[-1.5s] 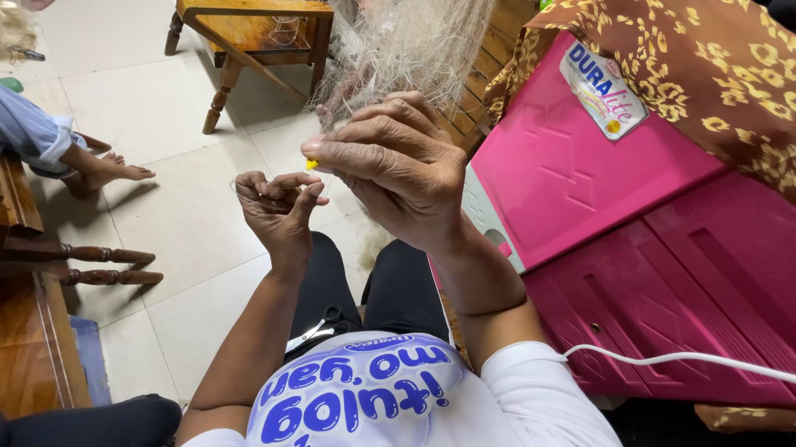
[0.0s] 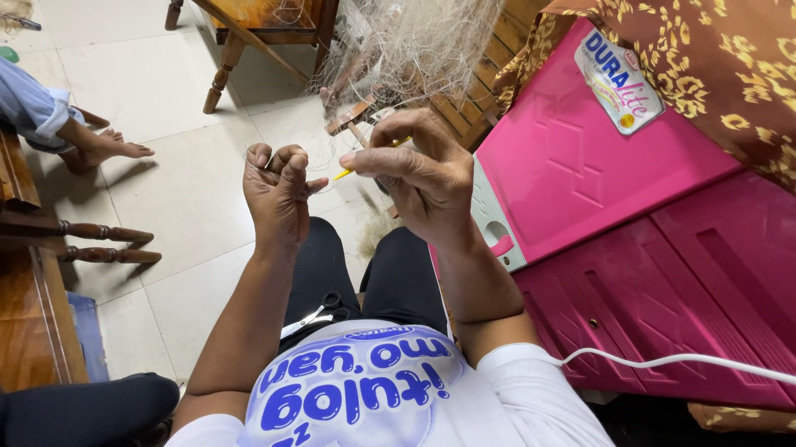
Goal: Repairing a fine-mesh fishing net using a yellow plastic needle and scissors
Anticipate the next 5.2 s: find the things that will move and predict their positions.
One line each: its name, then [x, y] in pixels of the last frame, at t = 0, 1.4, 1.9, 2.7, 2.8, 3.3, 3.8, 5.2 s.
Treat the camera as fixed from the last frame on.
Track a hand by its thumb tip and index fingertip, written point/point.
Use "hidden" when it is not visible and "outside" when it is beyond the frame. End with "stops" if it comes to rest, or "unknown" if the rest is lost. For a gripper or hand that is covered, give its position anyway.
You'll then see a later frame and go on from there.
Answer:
yellow plastic netting needle: [371, 156] [341, 228] [346, 211] [344, 196] [345, 181] [426, 179] [343, 179] [343, 175]
thin clear fishing line: [296, 178] [273, 178] [283, 181] [288, 182] [282, 178] [253, 180] [262, 196] [271, 194]
left hand: [302, 157]/[270, 160] [288, 175]/[272, 170] [297, 190]/[284, 187] [324, 202]/[306, 206] [313, 197]/[293, 201] [264, 192]/[241, 186] [258, 202]/[241, 189] [280, 209]/[250, 183]
right hand: [366, 161]/[348, 158] [325, 202]/[323, 186] [340, 177]/[344, 151] [367, 140]/[358, 141] [382, 134]/[374, 132] [485, 164]/[472, 160] [337, 183]/[320, 165] [346, 176]/[342, 170]

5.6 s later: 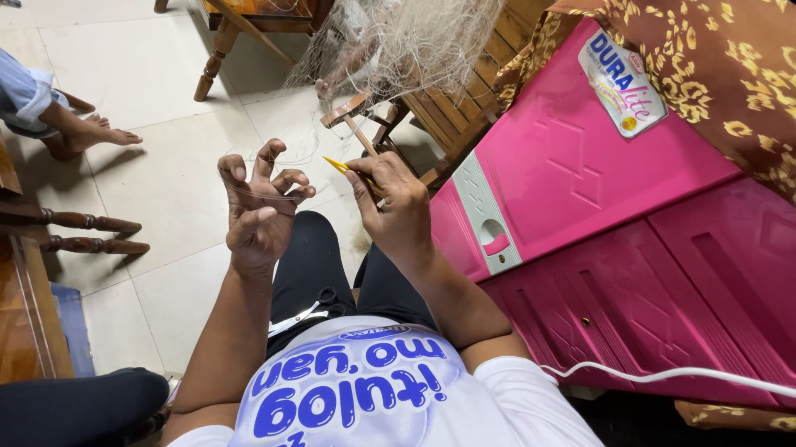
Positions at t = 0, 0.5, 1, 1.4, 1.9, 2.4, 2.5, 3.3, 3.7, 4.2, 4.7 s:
yellow plastic netting needle: [354, 174] [330, 176] [303, 192] [256, 245] [270, 231] [256, 219] [251, 220] [273, 241] [332, 196] [352, 152] [355, 226]
left hand: [272, 211]/[241, 179] [285, 212]/[247, 178] [308, 213]/[258, 186] [301, 207]/[245, 180] [285, 204]/[241, 178] [310, 209]/[259, 181] [307, 208]/[257, 182] [286, 200]/[240, 178] [285, 201]/[240, 182] [291, 204]/[244, 183] [292, 200]/[245, 181]
right hand: [350, 172]/[345, 165] [333, 178]/[326, 170] [296, 202]/[292, 202] [232, 282]/[219, 282] [250, 270]/[235, 263] [223, 261]/[211, 265] [217, 260]/[206, 266] [245, 274]/[229, 276] [333, 198]/[323, 190] [360, 159]/[354, 148] [336, 191]/[320, 187]

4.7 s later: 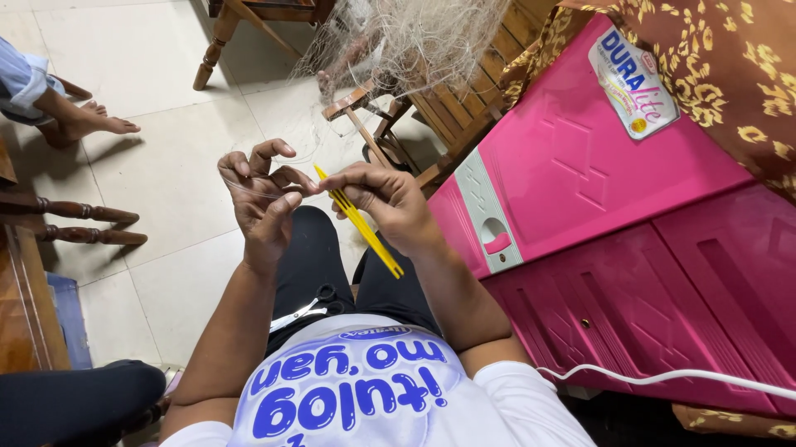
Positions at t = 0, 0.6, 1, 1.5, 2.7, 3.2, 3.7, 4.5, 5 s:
yellow plastic netting needle: [359, 222] [338, 95] [304, 112] [290, 158] [358, 258] [406, 204] [382, 147] [349, 162] [351, 164]
thin clear fishing line: [256, 191] [262, 194] [259, 193] [254, 194] [255, 182] [251, 176] [257, 183] [269, 185] [282, 170]
left hand: [295, 193]/[247, 173] [300, 196]/[253, 175] [303, 191]/[253, 172] [301, 191]/[245, 174] [296, 188]/[250, 170] [283, 187]/[253, 172] [285, 199]/[261, 183] [284, 199]/[268, 174] [304, 165]/[291, 156]
right hand: [340, 186]/[325, 181] [320, 139]/[318, 142] [314, 154]/[318, 159] [323, 196]/[315, 159] [368, 305]/[342, 314] [385, 220]/[349, 213] [368, 149]/[350, 144] [338, 161]/[330, 164] [335, 168]/[325, 172]

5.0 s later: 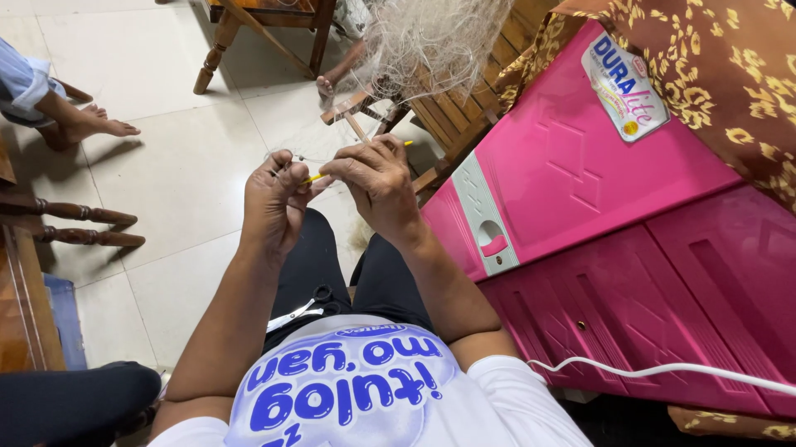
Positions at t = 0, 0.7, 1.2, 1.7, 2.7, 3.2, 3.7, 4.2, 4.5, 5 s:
yellow plastic netting needle: [348, 165] [341, 163] [336, 161] [338, 166] [289, 171] [291, 173] [327, 134] [359, 113] [351, 103] [371, 120]
thin clear fishing line: [281, 171] [276, 174] [263, 175] [272, 180] [243, 170] [247, 171] [266, 173] [267, 170] [269, 167] [279, 160]
left hand: [303, 167]/[290, 158] [289, 154]/[298, 164] [252, 159]/[265, 163] [272, 169]/[273, 166] [285, 175]/[247, 157] [297, 175]/[254, 157] [311, 162]/[262, 158] [311, 157]/[264, 159] [314, 150]/[265, 155] [302, 143]/[267, 149]
right hand: [333, 169]/[323, 173] [333, 164]/[322, 167] [337, 158]/[326, 162] [324, 171]/[315, 170] [287, 175]/[273, 165] [322, 166]/[294, 160] [341, 133]/[333, 125] [360, 111]/[357, 109] [357, 107]/[350, 95] [356, 119]/[337, 126]

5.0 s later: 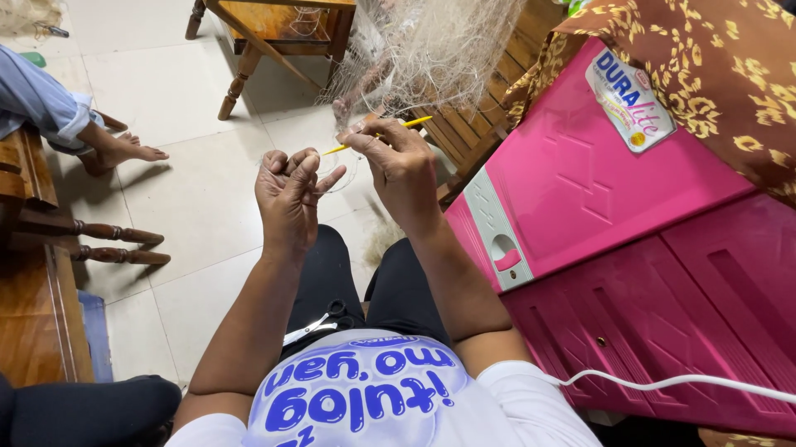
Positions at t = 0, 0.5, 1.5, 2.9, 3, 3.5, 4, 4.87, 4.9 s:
yellow plastic netting needle: [376, 137] [368, 132] [322, 216] [378, 240] [380, 238] [380, 235] [383, 234] [360, 240] [355, 241]
thin clear fishing line: [291, 176] [295, 179] [298, 180] [294, 184] [292, 183] [300, 185] stops
left hand: [313, 160]/[280, 166] [318, 164]/[290, 167] [327, 166]/[294, 170] [343, 176]/[299, 183] [318, 173]/[293, 183] [323, 187]/[296, 181] [337, 185]/[300, 179] [339, 186]/[296, 188] [342, 187]/[298, 187]
right hand: [361, 136]/[343, 143] [354, 136]/[342, 142] [314, 245]/[304, 254] [355, 221]/[346, 215] [358, 218]/[351, 214] [358, 214]/[351, 212] [359, 215]/[353, 212] [350, 239]/[335, 222] [345, 243]/[330, 223]

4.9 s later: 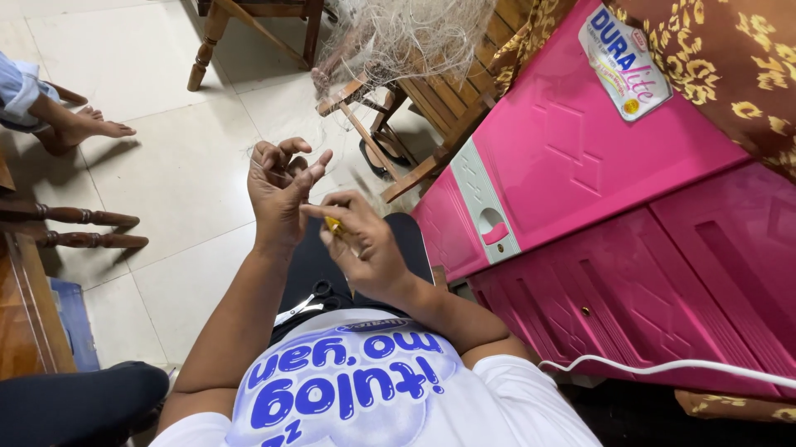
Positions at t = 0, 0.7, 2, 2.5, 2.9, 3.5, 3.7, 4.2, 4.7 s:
yellow plastic netting needle: [335, 226] [345, 187] [295, 158] [368, 202] [348, 218] [416, 175] [360, 202] [339, 213] [335, 214]
thin clear fishing line: [274, 171] [260, 162] [277, 154] [256, 156] [258, 155] [255, 155] [262, 161] [284, 185] [290, 176]
left hand: [319, 165]/[270, 166] [288, 148]/[259, 160] [292, 139]/[292, 161] [295, 149]/[264, 161] [296, 148]/[264, 159] [279, 146]/[256, 158] [265, 167]/[261, 161] [310, 189]/[304, 187] [308, 153]/[293, 165]
right hand: [323, 228]/[306, 207] [341, 196]/[330, 165] [301, 162]/[299, 145] [364, 211]/[365, 198] [339, 217]/[324, 204] [378, 173]/[374, 172] [343, 198]/[334, 199] [324, 200]/[314, 180] [319, 202]/[314, 182]

